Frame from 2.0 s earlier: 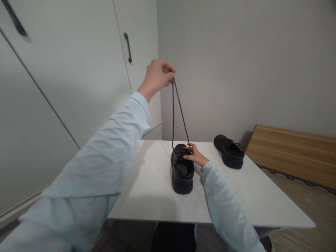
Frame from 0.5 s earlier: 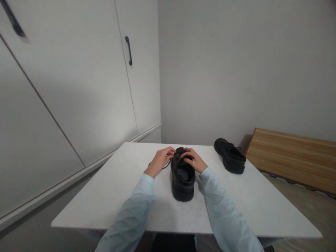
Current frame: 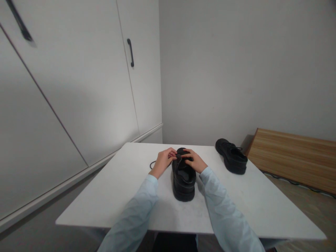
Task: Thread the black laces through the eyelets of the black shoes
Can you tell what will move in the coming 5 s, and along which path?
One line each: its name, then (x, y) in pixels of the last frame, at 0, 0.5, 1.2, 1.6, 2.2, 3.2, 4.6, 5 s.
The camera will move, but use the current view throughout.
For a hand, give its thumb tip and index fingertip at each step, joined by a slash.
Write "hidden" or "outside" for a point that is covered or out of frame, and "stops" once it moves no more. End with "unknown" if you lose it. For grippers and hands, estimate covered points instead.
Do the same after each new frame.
black shoelace: (173, 157) (175, 158) (170, 157) (172, 154) (181, 153) (194, 151) (193, 157) (194, 159)
left hand: (176, 158)/(177, 155) (178, 158)/(177, 156) (166, 151)/(166, 155) (170, 148)/(169, 149) (173, 151)/(173, 151) (180, 155)/(183, 154) (182, 161)/(189, 162) (182, 161)/(189, 162)
right hand: (186, 162)/(180, 158) (181, 160)/(180, 160) (190, 151)/(190, 153) (191, 148)/(192, 151) (199, 145)/(201, 148) (225, 139)/(225, 142) (198, 149)/(193, 150) (193, 154)/(191, 152)

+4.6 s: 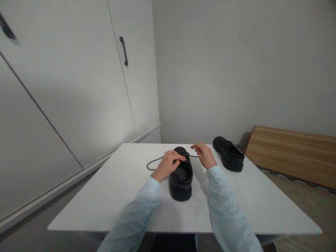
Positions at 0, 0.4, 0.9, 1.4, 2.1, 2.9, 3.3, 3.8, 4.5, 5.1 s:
black shoelace: (191, 156) (191, 158) (191, 157) (190, 158) (188, 156) (182, 156) (177, 152) (173, 149) (168, 155) (166, 154)
left hand: (179, 160)/(187, 161) (179, 160)/(186, 161) (179, 160)/(186, 161) (180, 160)/(187, 159) (185, 160)/(186, 158) (182, 156)/(182, 157) (174, 148)/(174, 150) (166, 144)/(167, 146) (163, 143)/(163, 145) (153, 140)/(153, 142)
right hand: (195, 147)/(190, 149) (191, 153)/(188, 151) (190, 156)/(188, 153) (189, 156)/(187, 152) (188, 155)/(185, 152) (183, 162)/(184, 150) (183, 165)/(183, 150) stops

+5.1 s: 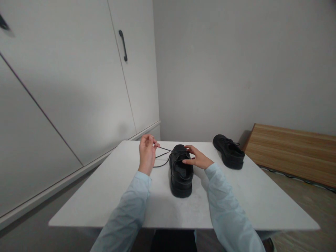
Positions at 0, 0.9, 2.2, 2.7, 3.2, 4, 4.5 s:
black shoelace: (166, 150) (171, 156) (175, 154) (177, 153) stops
left hand: (153, 137)/(153, 139) (175, 155)/(174, 154) (177, 157)/(175, 144) (177, 157)/(177, 149) (178, 159)/(177, 152) (178, 155)/(176, 155) (178, 154)/(176, 154)
right hand: (183, 162)/(184, 148) (181, 158)/(181, 155) (179, 159)/(180, 160) (183, 153)/(186, 152) (184, 148)/(181, 155) (181, 154)/(180, 158) (179, 159)/(182, 158)

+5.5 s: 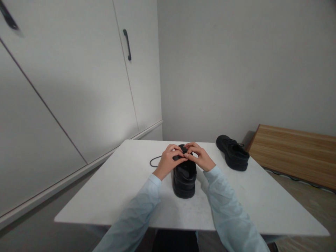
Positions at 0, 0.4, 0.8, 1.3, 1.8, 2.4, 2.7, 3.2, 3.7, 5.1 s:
black shoelace: (184, 155) (190, 151) (191, 150) (192, 157) (167, 161) (167, 162) (167, 162) (171, 151) (184, 150) (192, 150)
left hand: (187, 158)/(185, 157) (187, 163)/(186, 149) (184, 163)/(184, 151) (183, 162)/(182, 156) (167, 145)/(168, 145) (164, 155)/(163, 154) (164, 151)/(163, 151) (170, 145)/(170, 146) (180, 148)/(180, 148) (185, 154)/(186, 154)
right hand: (185, 155)/(188, 157) (193, 147)/(193, 150) (196, 146)/(195, 148) (201, 146)/(201, 149) (195, 152)/(195, 156) (196, 146)/(197, 147) (196, 146)/(196, 147) (196, 144)/(196, 144) (187, 149)/(186, 146) (193, 151)/(194, 152)

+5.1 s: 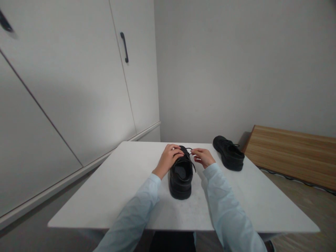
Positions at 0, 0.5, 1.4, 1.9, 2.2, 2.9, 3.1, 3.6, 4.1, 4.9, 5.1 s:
black shoelace: (189, 150) (190, 154) (189, 154) (188, 153) (188, 151) (189, 149) (190, 146) (188, 147) (173, 147) (166, 151) (165, 150)
left hand: (182, 155)/(184, 155) (184, 156)/(185, 156) (186, 155)/(186, 156) (186, 153)/(185, 154) (186, 152)/(185, 152) (186, 152)/(185, 152) (183, 150)/(183, 151) (169, 142)/(170, 144) (153, 135)/(154, 139) (149, 134)/(150, 137) (147, 134)/(148, 134)
right hand: (190, 151)/(191, 152) (189, 155)/(192, 156) (191, 154)/(191, 160) (188, 152)/(188, 154) (188, 151)/(189, 153) (192, 147)/(191, 145) (192, 149)/(193, 142) (198, 147)/(197, 146) (191, 151)/(193, 151) (191, 154)/(191, 153) (190, 150)/(190, 150)

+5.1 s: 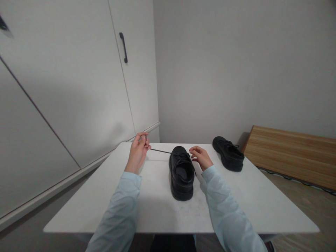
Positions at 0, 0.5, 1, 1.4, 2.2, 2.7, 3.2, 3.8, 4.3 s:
black shoelace: (164, 152) (162, 151) (169, 155) (173, 156) (176, 158) (178, 157) (179, 154) (184, 152) (187, 149)
left hand: (146, 136)/(147, 135) (143, 135)/(144, 135) (171, 152)/(171, 153) (175, 155)/(175, 157) (177, 158)/(177, 159) (177, 158)/(176, 156) (181, 165)/(179, 149) stops
right hand: (190, 151)/(190, 152) (184, 153)/(181, 157) (182, 155)/(179, 157) (182, 155)/(178, 157) (181, 157)/(179, 160) (181, 158)/(179, 160) (181, 155)/(179, 158) (185, 148)/(184, 153) (196, 141)/(192, 144)

